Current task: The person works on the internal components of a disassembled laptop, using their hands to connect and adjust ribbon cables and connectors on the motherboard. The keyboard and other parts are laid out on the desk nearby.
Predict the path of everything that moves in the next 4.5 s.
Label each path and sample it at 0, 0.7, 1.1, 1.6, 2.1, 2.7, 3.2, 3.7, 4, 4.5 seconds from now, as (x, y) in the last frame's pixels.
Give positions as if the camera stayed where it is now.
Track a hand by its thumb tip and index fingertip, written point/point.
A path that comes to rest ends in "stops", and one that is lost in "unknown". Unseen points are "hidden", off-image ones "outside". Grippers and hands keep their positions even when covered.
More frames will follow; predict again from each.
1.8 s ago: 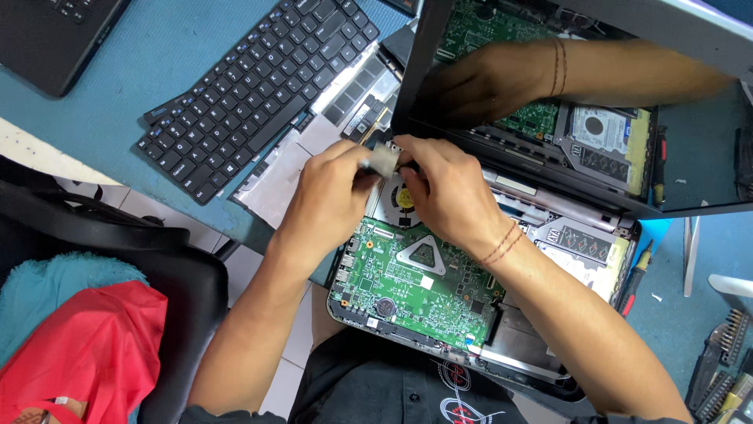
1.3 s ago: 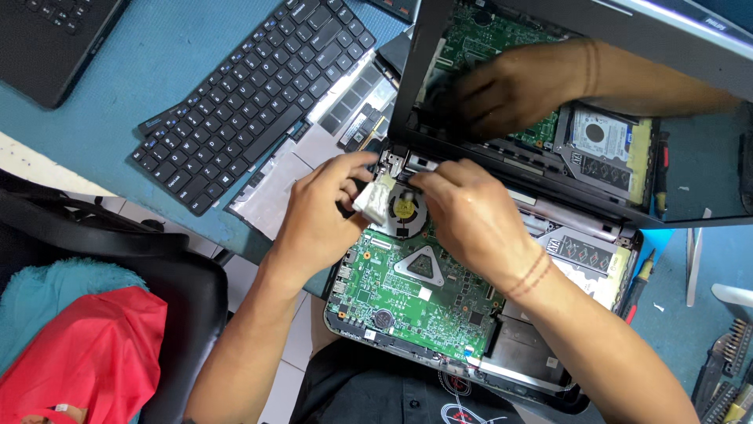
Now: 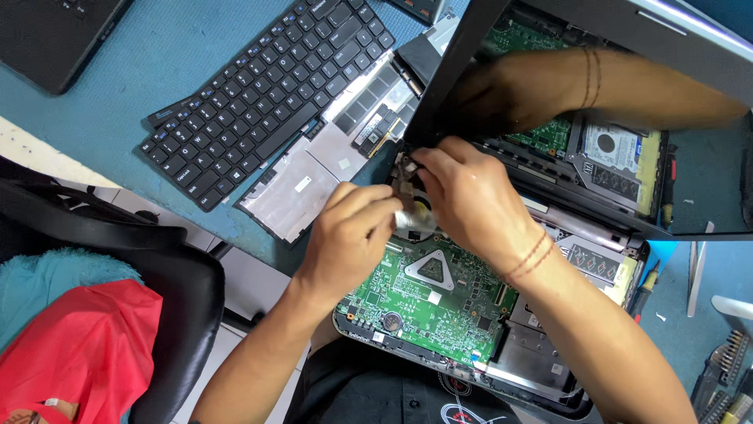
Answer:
foil-wrapped display ribbon cable: (411, 216) (386, 135) (385, 134) (384, 132) (383, 130) (387, 131) (390, 135) (391, 199) (389, 210) (383, 197)
left hand: (388, 207)/(400, 211) (384, 156)/(386, 163) (383, 154)/(384, 164) (383, 154)/(383, 164) (383, 152)/(384, 162) (385, 153)/(386, 163) (384, 155)/(384, 166) (386, 205)/(392, 201) (387, 209)/(399, 197) (386, 184)/(408, 170)
right hand: (424, 169)/(415, 155) (427, 186)/(414, 184) (422, 177)/(411, 174) (409, 180)/(410, 171) (404, 177)/(406, 170) (405, 185)/(409, 171) (422, 190)/(428, 178) (419, 197)/(417, 186) (414, 204)/(415, 189) (429, 190)/(428, 178)

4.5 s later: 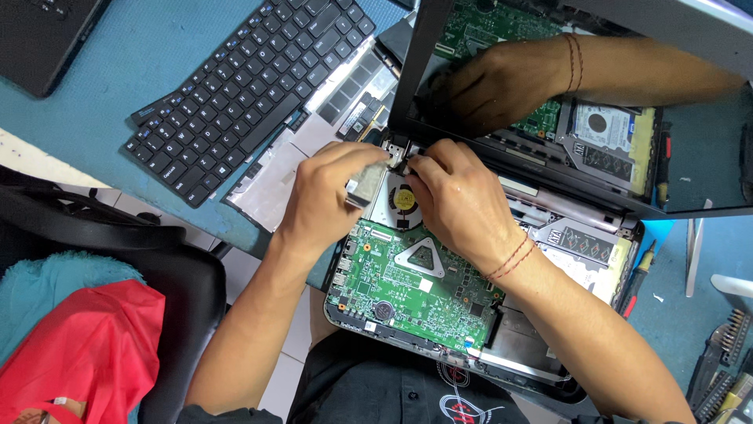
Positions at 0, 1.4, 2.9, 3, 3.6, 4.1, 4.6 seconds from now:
foil-wrapped display ribbon cable: (367, 185) (355, 149) (361, 149) (363, 148) (384, 161) (368, 142) (374, 135)
left hand: (369, 172)/(390, 156) (377, 146)/(385, 142) (374, 158)/(380, 144) (374, 162)/(380, 147) (365, 164)/(382, 160) (381, 157)/(367, 171) (388, 144)/(374, 157)
right hand: (414, 177)/(412, 164) (384, 163)/(381, 165) (380, 165)/(378, 170) (377, 165)/(377, 170) (392, 172)/(384, 175) (399, 177)/(380, 171) (411, 187)/(379, 167)

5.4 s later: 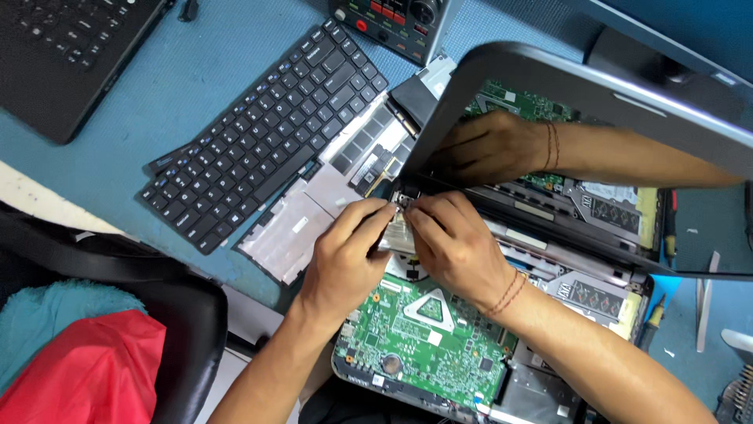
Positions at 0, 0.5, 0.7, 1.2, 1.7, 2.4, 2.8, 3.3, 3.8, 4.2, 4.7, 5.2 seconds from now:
foil-wrapped display ribbon cable: (398, 232) (401, 240) (403, 237) (403, 235) (404, 233) (386, 180) (390, 190) (388, 208) (388, 235) (390, 232) (388, 246) (392, 257)
left hand: (385, 229)/(398, 208) (387, 208)/(391, 196) (386, 203)/(388, 194) (390, 236)/(388, 204) (387, 244)/(379, 207) (384, 251)/(383, 240) (386, 249)/(387, 235) (389, 256)/(384, 231) (382, 232)/(384, 202) (401, 224)/(389, 204) (381, 240)/(401, 211) (374, 229)/(400, 222)
right hand: (413, 218)/(408, 216) (405, 214)/(407, 195) (405, 210)/(404, 194) (412, 207)/(408, 195) (418, 224)/(419, 206) (406, 205)/(410, 205) (411, 212)/(414, 212) (403, 220)/(404, 217) (433, 233)/(424, 225) (432, 237)/(412, 224) (434, 247)/(427, 225) (433, 250)/(412, 219)

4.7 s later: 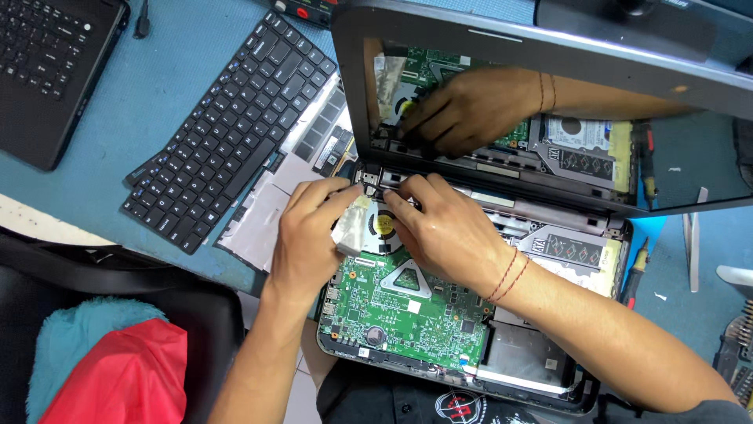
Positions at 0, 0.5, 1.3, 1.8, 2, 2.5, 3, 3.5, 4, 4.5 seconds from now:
foil-wrapped display ribbon cable: (353, 224) (357, 233) (362, 234) (358, 230) (356, 232) (361, 224) (364, 228) (373, 223) (374, 224) (359, 231)
left hand: (347, 219)/(359, 188) (335, 208)/(360, 199) (345, 214)/(363, 196) (336, 208)/(356, 191) (335, 199)/(354, 189) (352, 190)/(359, 180) (353, 191)/(357, 176) (358, 188)/(360, 178) (361, 189)/(365, 180) (348, 195)/(354, 182)
right hand: (399, 219)/(389, 198) (398, 222)/(373, 194) (379, 221)/(369, 204) (381, 225)/(370, 210) (388, 207)/(385, 195) (361, 228)/(374, 201) (378, 223)/(378, 203) (402, 241)/(392, 214) (409, 226)/(381, 201) (377, 218)/(372, 202)

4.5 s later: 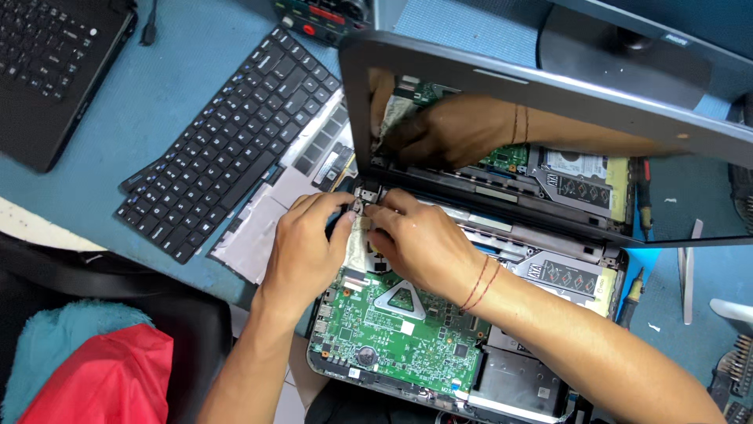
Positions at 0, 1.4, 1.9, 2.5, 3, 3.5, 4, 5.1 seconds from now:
foil-wrapped display ribbon cable: (356, 247) (342, 183) (342, 194) (363, 173) (324, 166) (318, 175) (312, 174) (370, 230)
left hand: (347, 211)/(353, 199) (347, 216)/(354, 212) (339, 219)/(349, 217) (347, 218)/(353, 213) (342, 217)/(347, 209) (346, 199)/(347, 193) (339, 188)/(341, 198) (351, 220)/(354, 203)
right hand: (375, 235)/(370, 219) (367, 198)/(365, 202) (367, 197)/(364, 199) (364, 200)/(370, 207) (355, 192)/(354, 189) (377, 213)/(371, 190) (372, 218)/(360, 202) (388, 220)/(368, 210)

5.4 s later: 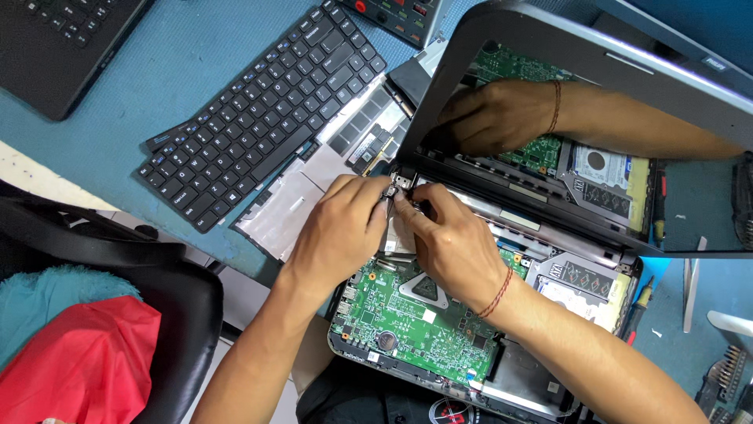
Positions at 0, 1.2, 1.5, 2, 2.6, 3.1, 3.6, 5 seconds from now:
left hand: (383, 201)/(392, 182) (383, 217)/(396, 198) (387, 230)/(397, 198) (417, 243)/(420, 224) (440, 243)/(443, 239) (440, 236)/(443, 238) (417, 238)/(440, 228) (437, 235)/(445, 240)
right hand: (416, 220)/(394, 203) (454, 255)/(451, 241) (440, 252)/(438, 240) (448, 242)/(446, 230) (472, 255)/(467, 246) (469, 254)/(465, 245) (468, 255)/(463, 243) (473, 256)/(456, 242)

